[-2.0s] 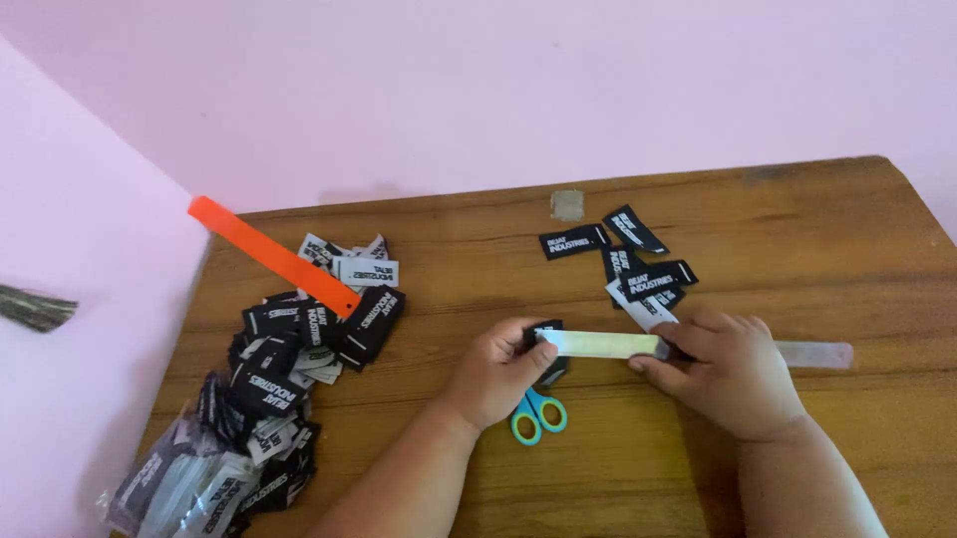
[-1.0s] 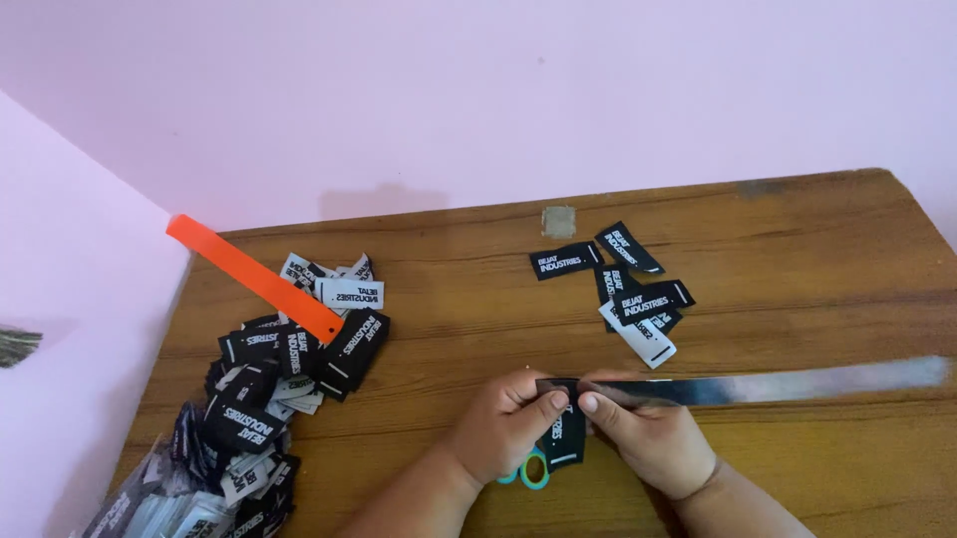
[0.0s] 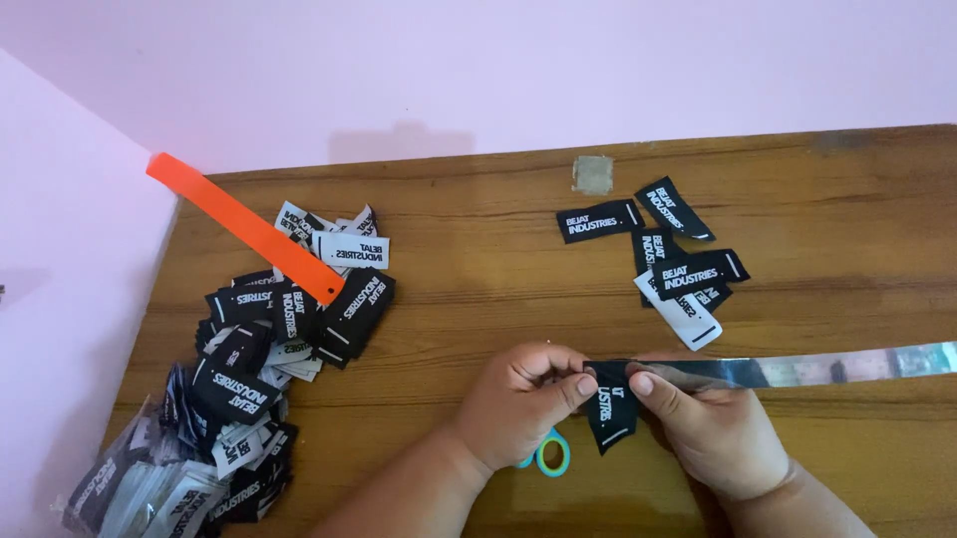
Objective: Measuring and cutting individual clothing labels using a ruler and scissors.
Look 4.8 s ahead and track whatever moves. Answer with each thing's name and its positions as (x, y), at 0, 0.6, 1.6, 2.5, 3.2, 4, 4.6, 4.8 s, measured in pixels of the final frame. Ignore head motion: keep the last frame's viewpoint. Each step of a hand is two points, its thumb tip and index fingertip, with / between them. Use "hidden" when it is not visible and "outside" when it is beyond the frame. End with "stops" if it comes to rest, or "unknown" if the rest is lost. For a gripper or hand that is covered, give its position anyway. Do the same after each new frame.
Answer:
steel ruler: (797, 369) (788, 369) (795, 371) (795, 370) (787, 370) (821, 382) (788, 369) (794, 370)
black clothing label: (610, 400) (612, 400) (610, 400) (612, 402) (609, 403) (610, 419) (602, 381) (605, 378)
left hand: (590, 383)/(594, 378) (591, 386)/(596, 372) (592, 390)/(591, 372) (594, 389)/(591, 380) (591, 389)/(595, 363) (597, 392)/(601, 383) (573, 365)/(550, 361) (577, 368)/(555, 366)
right hand: (637, 376)/(619, 386) (635, 378)/(623, 394) (633, 381)/(618, 383) (634, 379)/(622, 394) (631, 381)/(615, 379) (619, 398)/(607, 393) (643, 376)/(643, 364) (653, 376)/(647, 358)

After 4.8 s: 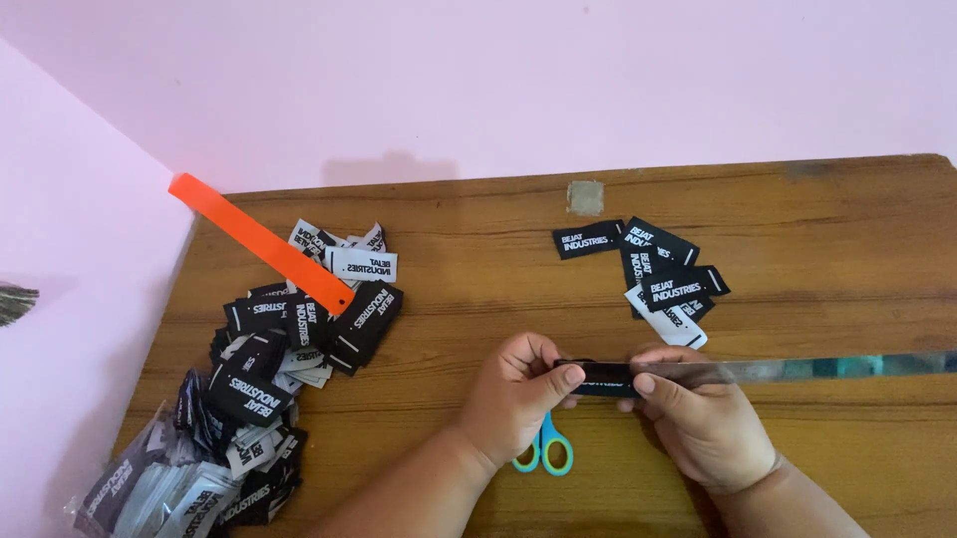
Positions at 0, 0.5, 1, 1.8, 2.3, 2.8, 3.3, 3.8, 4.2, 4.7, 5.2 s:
right hand: (645, 379)/(639, 363) (649, 375)/(631, 358) (652, 366)/(631, 358) stops

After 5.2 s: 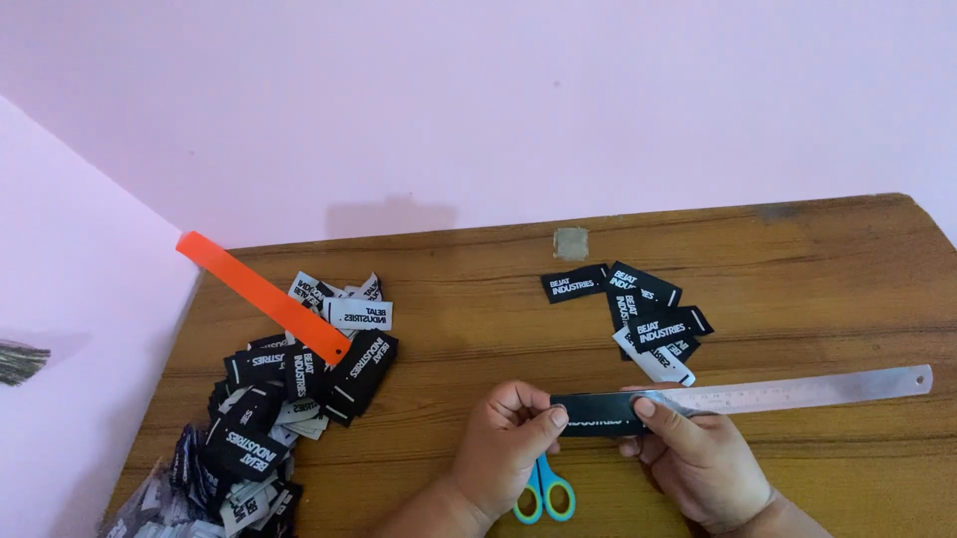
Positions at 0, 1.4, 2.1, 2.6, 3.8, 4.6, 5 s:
steel ruler: (743, 396) (735, 392) (742, 393) (754, 406) (742, 421) (722, 421) (720, 422)
black clothing label: (598, 418) (602, 434) (580, 436) (563, 427) (603, 442) stops
left hand: (561, 413)/(549, 410) (563, 430)/(550, 406) (577, 432)/(577, 400) (557, 417)/(558, 383) (578, 433)/(592, 421) (580, 430)/(597, 424) (579, 432)/(590, 419)
right hand: (643, 404)/(626, 390) (638, 412)/(620, 400) (642, 405)/(626, 381) (649, 401)/(627, 383) (627, 433)/(612, 427) (620, 434)/(610, 447) (616, 434)/(612, 458)

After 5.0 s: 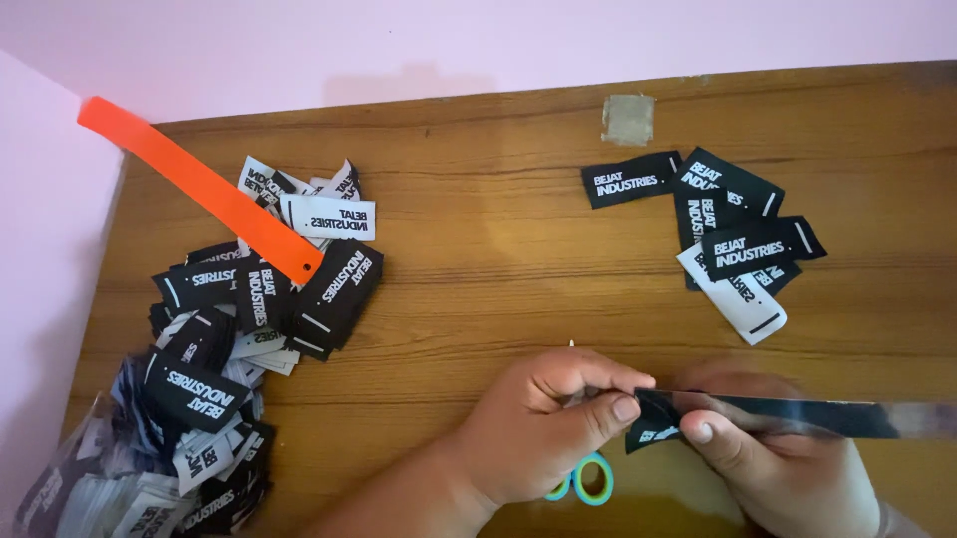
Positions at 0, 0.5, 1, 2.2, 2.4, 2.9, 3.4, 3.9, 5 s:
steel ruler: (864, 418) (855, 422) (905, 423) (852, 388) (849, 400) (848, 387) (849, 392) (871, 401) (874, 383)
black clothing label: (655, 418) (649, 416) (651, 437) (661, 376) (660, 378) (648, 379) (649, 385) (649, 373) (652, 374)
left hand: (631, 406)/(646, 387) (629, 402)/(641, 386) (637, 409)/(649, 403) (609, 385)/(597, 364) (606, 380)/(594, 364) (601, 381)/(576, 353) (602, 383)/(578, 359) (606, 381)/(595, 355) (595, 363)/(579, 351)
right hand: (689, 418)/(670, 434) (683, 422)/(667, 420) (663, 447)/(658, 439) (715, 377)/(700, 357) (719, 386)/(695, 362) (723, 372)/(700, 391) (730, 369)/(705, 360) (706, 390)/(698, 373) (740, 361)/(730, 361)

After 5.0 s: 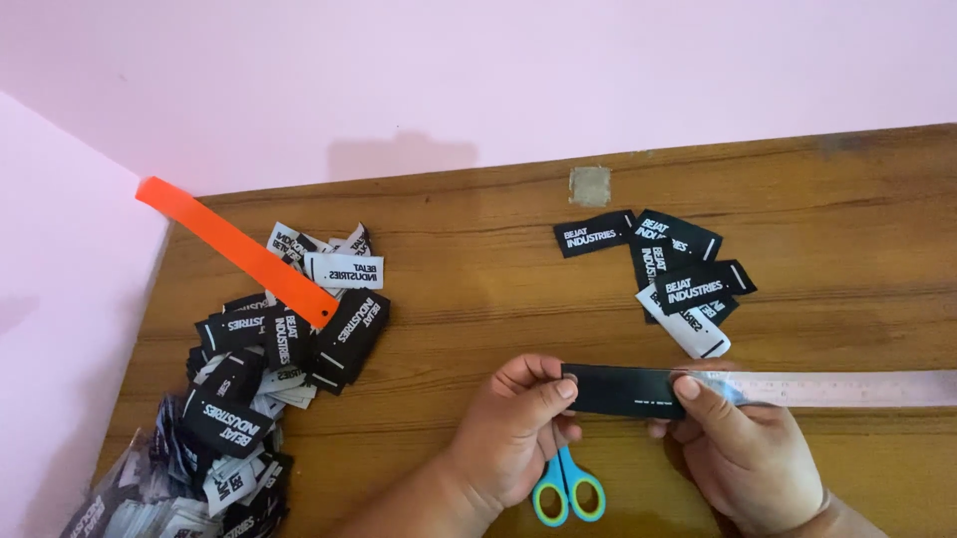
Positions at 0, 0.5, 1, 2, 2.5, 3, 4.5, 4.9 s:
steel ruler: (790, 389) (790, 390) (792, 394) (804, 386) (833, 363) (801, 392) (819, 407) (818, 402)
black clothing label: (619, 393) (622, 394) (622, 396) (625, 408) (606, 443) (586, 424) (625, 432) (625, 431)
left hand: (570, 386)/(557, 376) (570, 385)/(560, 375) (568, 385)/(557, 374) (567, 395)/(568, 372) (606, 427)/(611, 417) (580, 394)/(580, 377) (598, 413)/(603, 399) (601, 416)/(605, 397)
right hand: (689, 378)/(683, 380) (687, 380)/(683, 383) (685, 385)/(680, 385) (682, 383)/(672, 382) (651, 419)/(639, 395) (701, 377)/(685, 362) (649, 408)/(630, 410) (651, 411)/(631, 402)

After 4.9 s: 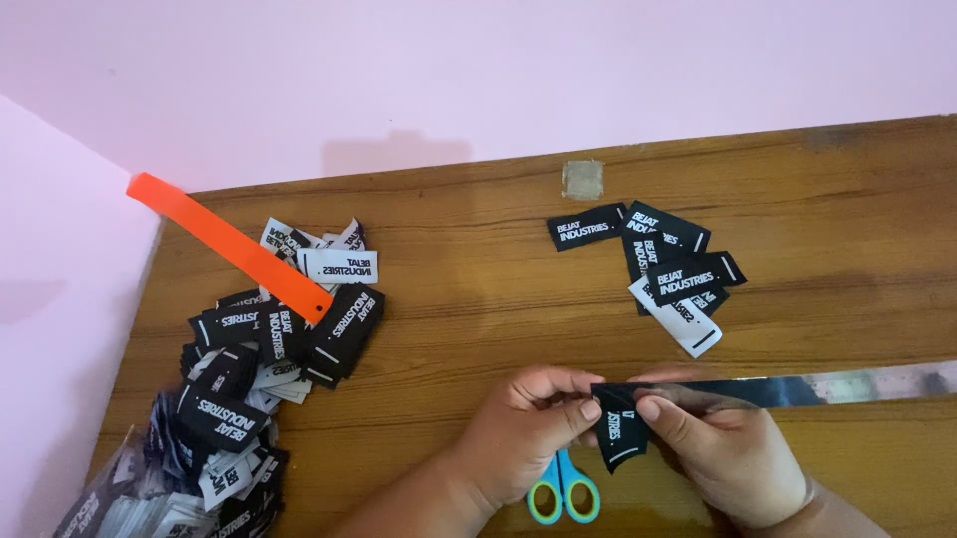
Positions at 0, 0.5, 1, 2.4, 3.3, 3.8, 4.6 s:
steel ruler: (808, 389) (808, 392) (813, 388) (812, 414) stops
black clothing label: (619, 421) (623, 427) (625, 428) (587, 383) (537, 334) (504, 311) (493, 320)
blue-handled scissors: (562, 466) (562, 466) (562, 466) (562, 466) (572, 423) (597, 387) (581, 431)
left hand: (596, 407)/(599, 388) (596, 410)/(598, 392) (598, 417)/(595, 405) (546, 355)/(534, 361) (498, 331)/(497, 332) (467, 306)/(483, 296) (466, 309)/(456, 305)
right hand: (645, 401)/(626, 393) (647, 401)/(631, 393) (644, 404)/(619, 410) (703, 391)/(664, 393) (596, 448)/(590, 441) (640, 401)/(632, 409) (619, 436)/(638, 446)

